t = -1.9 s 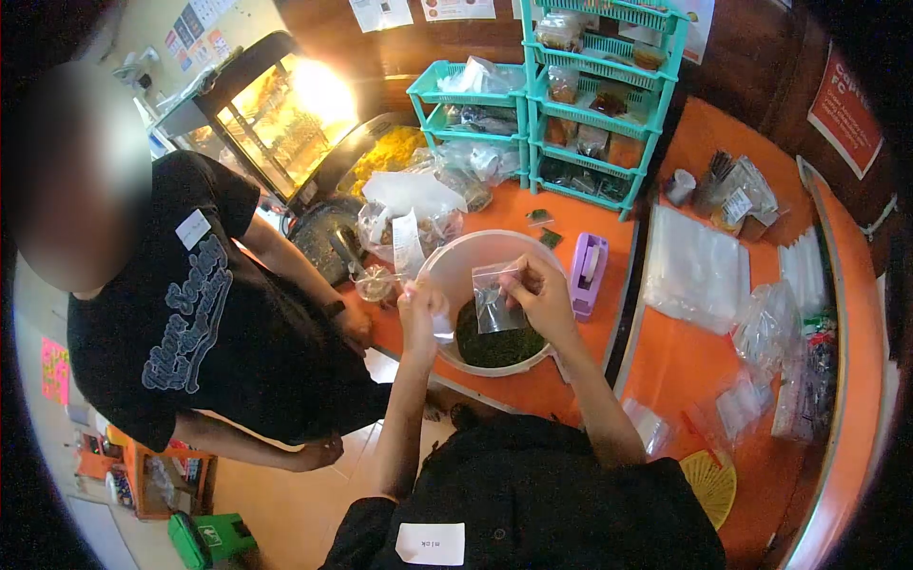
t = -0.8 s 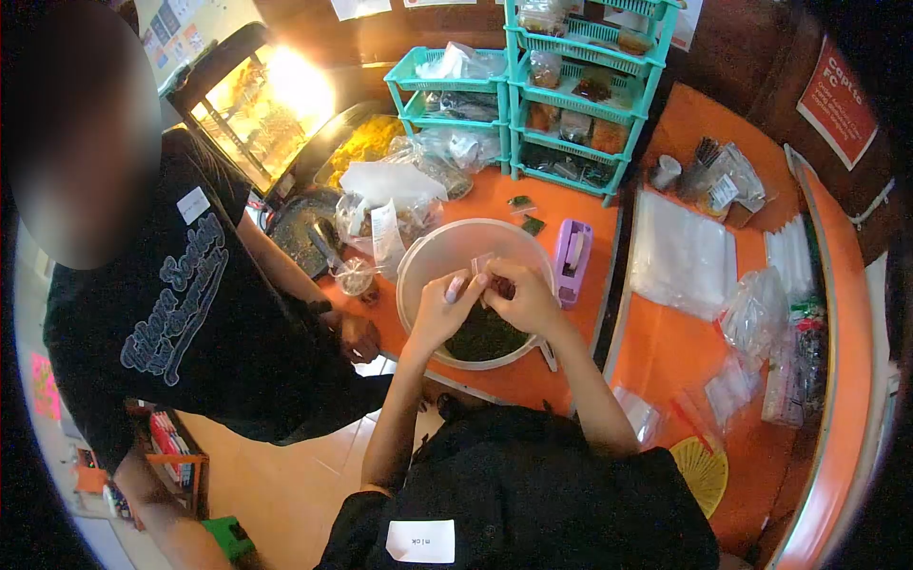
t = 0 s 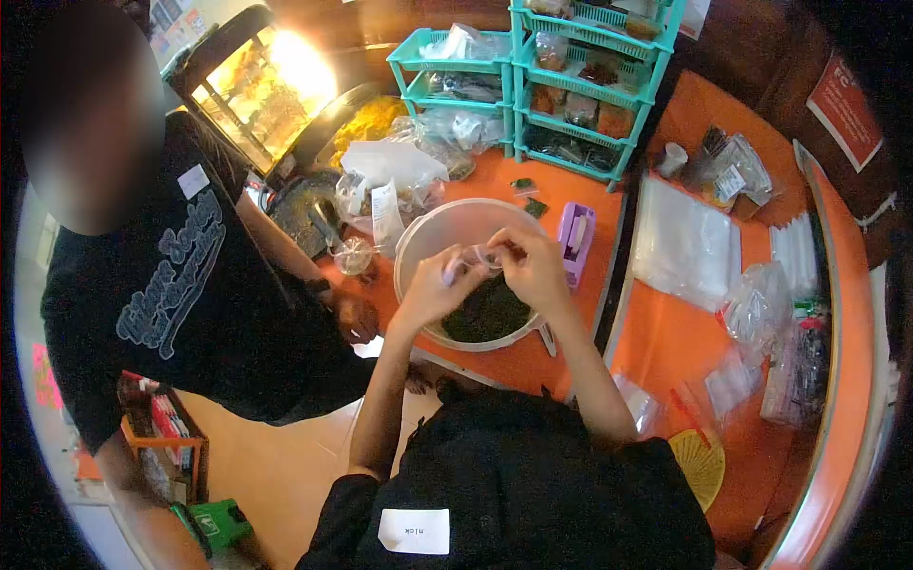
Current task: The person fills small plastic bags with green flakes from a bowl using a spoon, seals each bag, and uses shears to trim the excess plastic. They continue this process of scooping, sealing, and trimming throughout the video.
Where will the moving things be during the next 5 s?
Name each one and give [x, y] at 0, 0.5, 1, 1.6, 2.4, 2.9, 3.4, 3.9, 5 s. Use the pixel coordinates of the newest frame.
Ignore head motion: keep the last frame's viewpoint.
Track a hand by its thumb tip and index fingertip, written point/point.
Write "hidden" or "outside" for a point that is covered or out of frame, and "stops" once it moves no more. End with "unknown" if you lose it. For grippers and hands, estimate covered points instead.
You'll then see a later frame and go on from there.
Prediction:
small clear zip bag: [485, 259] [475, 260] [457, 245] [421, 234] [420, 234] [426, 233] [456, 235] stops
bunch of empty small plastic bags: [451, 271] [459, 266] [436, 255] [408, 245] [406, 247] [411, 241] [445, 243] [432, 257] [418, 251]
metal spoon: hidden hidden hidden hidden hidden [486, 229] [457, 209] hidden hidden
left hand: [478, 269]/[473, 257] [487, 275]/[468, 228] [464, 252]/[444, 225] [434, 239]/[414, 218] [433, 238]/[414, 219] [443, 244]/[425, 223] [466, 250]/[445, 228] [463, 241]/[449, 238] [451, 238]/[450, 240]
right hand: [502, 251]/[497, 245] [486, 253]/[491, 248] [483, 227]/[484, 222] [475, 290]/[476, 289] [469, 288]/[471, 289] [501, 221]/[497, 216] [491, 218]/[483, 206] [464, 242]/[466, 228] [468, 237]/[472, 234]

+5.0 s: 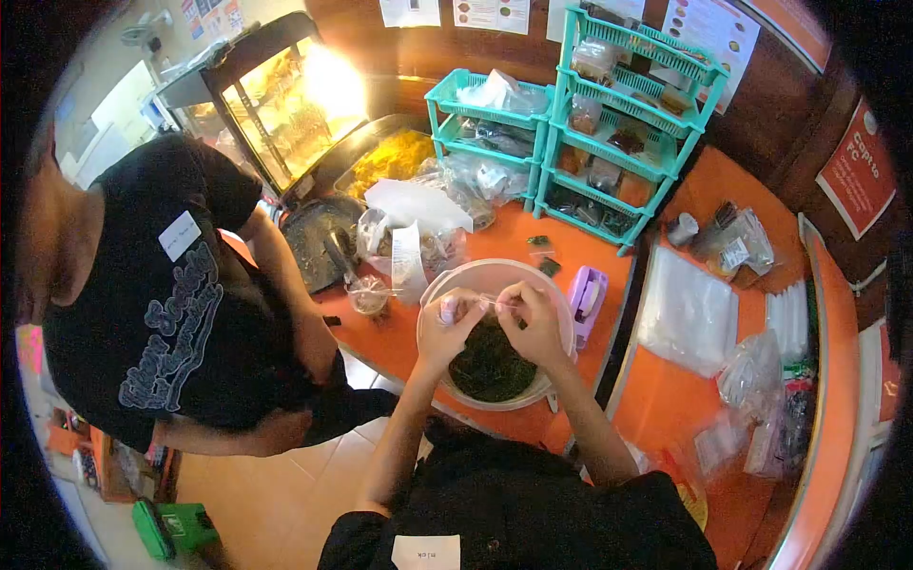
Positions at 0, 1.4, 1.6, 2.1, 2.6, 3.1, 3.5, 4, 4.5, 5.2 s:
small clear zip bag: [488, 306] [484, 306] [494, 316] [532, 274] [569, 231] stops
small clear zip bag: hidden hidden hidden hidden hidden hidden hidden [543, 293] [503, 331] [503, 342]
bunch of empty small plastic bags: [448, 311] [437, 308] [449, 312] [461, 330] [455, 343] [451, 348] [468, 357] [452, 317] [473, 323] [487, 338]
left hand: [482, 302]/[479, 303] [462, 293]/[460, 298] [472, 301]/[469, 301] [462, 314]/[481, 287] [462, 314]/[474, 290] [457, 335]/[471, 289] [481, 354]/[487, 304] [462, 293]/[468, 290] [493, 320]/[491, 323] [502, 332]/[493, 338]
right hand: [501, 305]/[505, 302] [512, 297]/[518, 293] [495, 315]/[499, 298] [482, 303]/[480, 286] [467, 329]/[474, 312] [466, 333]/[476, 315] [479, 318]/[477, 309] [537, 285]/[543, 287] [509, 328]/[512, 327] [511, 330]/[521, 329]

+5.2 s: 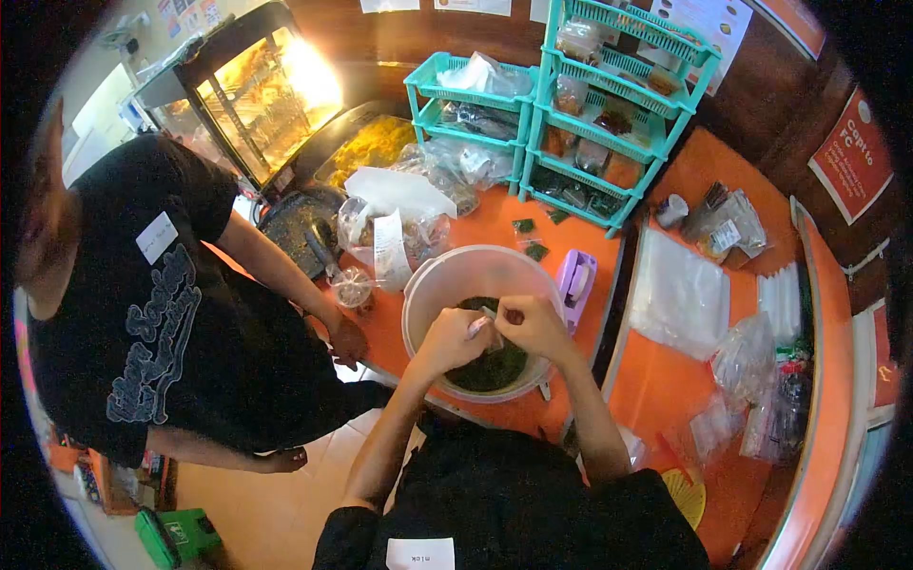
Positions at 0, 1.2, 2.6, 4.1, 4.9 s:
small clear zip bag: [492, 331] [490, 310] [455, 277] [457, 278] [472, 289]
bunch of empty small plastic bags: [475, 328] [476, 320] [438, 294] [446, 300] [456, 305]
metal spoon: hidden hidden hidden [511, 256] [489, 280]
left hand: [490, 321]/[481, 327] [498, 327]/[490, 290] [474, 294]/[455, 267] [475, 295]/[457, 270] [490, 304]/[464, 286]
right hand: [500, 318]/[510, 317] [506, 300]/[507, 298] [486, 349]/[470, 339] [538, 248]/[537, 242] [495, 294]/[508, 282]

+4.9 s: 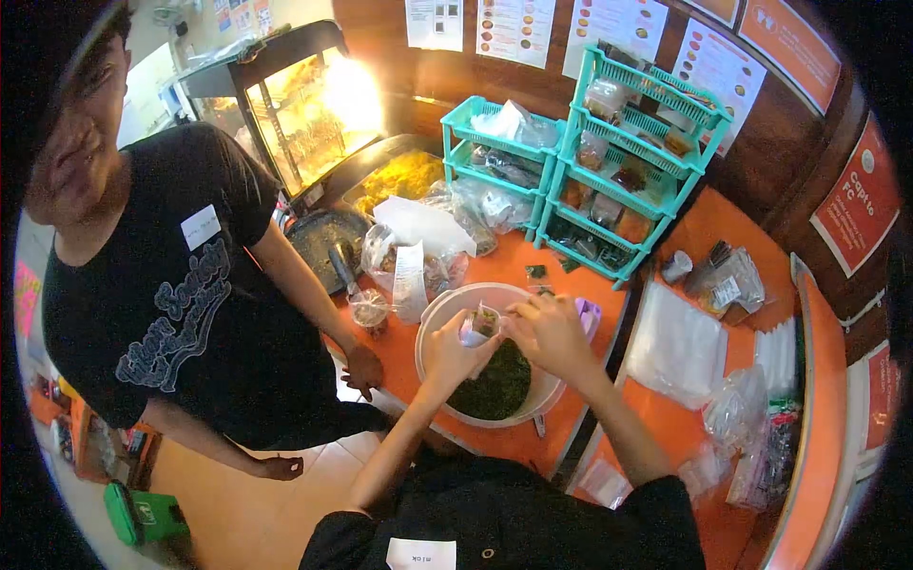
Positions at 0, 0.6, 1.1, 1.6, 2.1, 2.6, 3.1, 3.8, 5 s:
small clear zip bag: [485, 322] [494, 345] [486, 333] [488, 335] [483, 335] [484, 328] [482, 332] [468, 334] [545, 262]
bunch of empty small plastic bags: [469, 335] [474, 348] [455, 327] [456, 331] [456, 331] [447, 327] [449, 330] [437, 328] [447, 355]
left hand: [501, 337]/[478, 319] [478, 346]/[466, 356] [476, 320]/[476, 323] [473, 323]/[470, 324] [476, 326]/[477, 327] [467, 317]/[467, 318] [471, 321]/[470, 321] [456, 316]/[454, 318] [440, 310]/[457, 310]
right hand: [507, 328]/[519, 318] [515, 333]/[519, 327] [497, 331]/[501, 323] [508, 329]/[507, 323] [492, 329]/[495, 327] [504, 324]/[508, 324] [495, 331]/[500, 327] [483, 339]/[488, 340] [453, 353]/[459, 341]

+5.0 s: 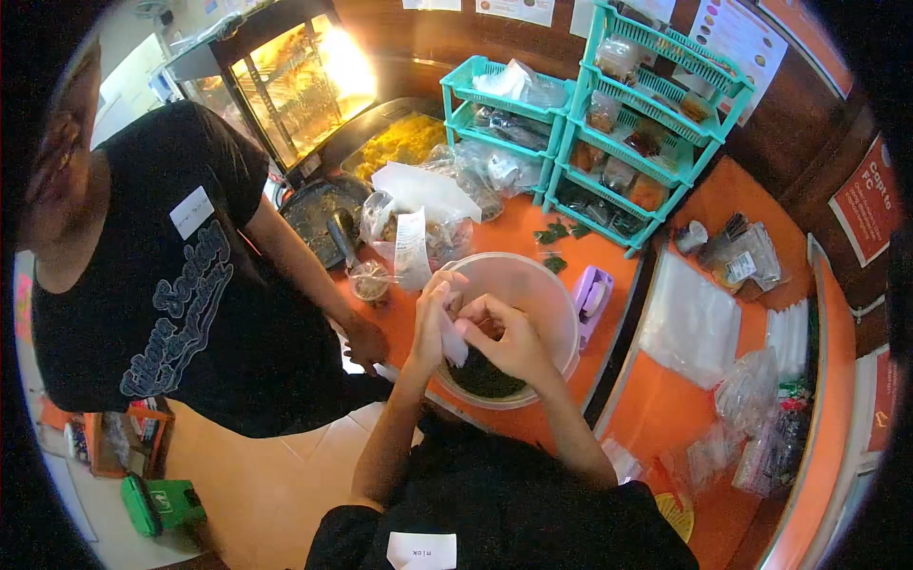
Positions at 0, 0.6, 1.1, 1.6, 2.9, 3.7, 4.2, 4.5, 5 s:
small clear zip bag: hidden [454, 313] [465, 316] [485, 316] [505, 318] [505, 313] [503, 319] [505, 319] [525, 317]
bunch of empty small plastic bags: [451, 333] [443, 338] [453, 341] [458, 344] [449, 308] [464, 314] [483, 325] [482, 324] [491, 327]
left hand: [442, 285]/[460, 284] [451, 311]/[474, 277] [458, 321]/[481, 284] [462, 318]/[478, 295] [481, 299]/[484, 300] [495, 304]/[481, 305] [496, 325]/[482, 328] [504, 319]/[497, 304] [516, 336]/[508, 284]
right hand: [456, 332]/[463, 318] [468, 310]/[479, 303] [475, 308]/[482, 301] [493, 297]/[496, 297] [517, 300]/[515, 292] [512, 323]/[523, 326] [519, 322]/[525, 325] [521, 310]/[523, 310] [543, 308]/[544, 307]

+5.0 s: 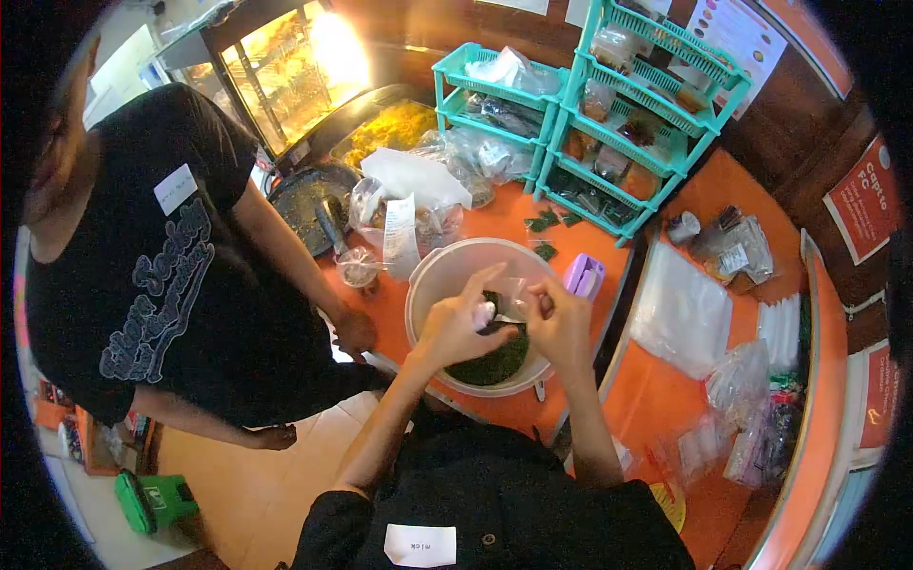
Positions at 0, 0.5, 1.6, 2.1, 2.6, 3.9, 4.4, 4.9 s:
small clear zip bag: [516, 304] [487, 302] [447, 268] [450, 270] [450, 273] [472, 283] [474, 285] [476, 293]
bunch of empty small plastic bags: [482, 313] [470, 312] [425, 275] [427, 272] [426, 277] [455, 292] [432, 293] [440, 295]
left hand: [508, 323]/[499, 270] [497, 317]/[492, 284] [465, 275]/[453, 252] [467, 277]/[455, 252] [467, 282]/[456, 254] [492, 285]/[472, 267] [459, 280]/[457, 276] [464, 287]/[462, 285]
right hand: [536, 294]/[536, 293] [506, 297]/[509, 295] [480, 332]/[477, 326] [459, 339]/[451, 330] [498, 303]/[492, 301] [485, 295]/[483, 275] [488, 285]/[494, 281] [486, 292]/[490, 289]

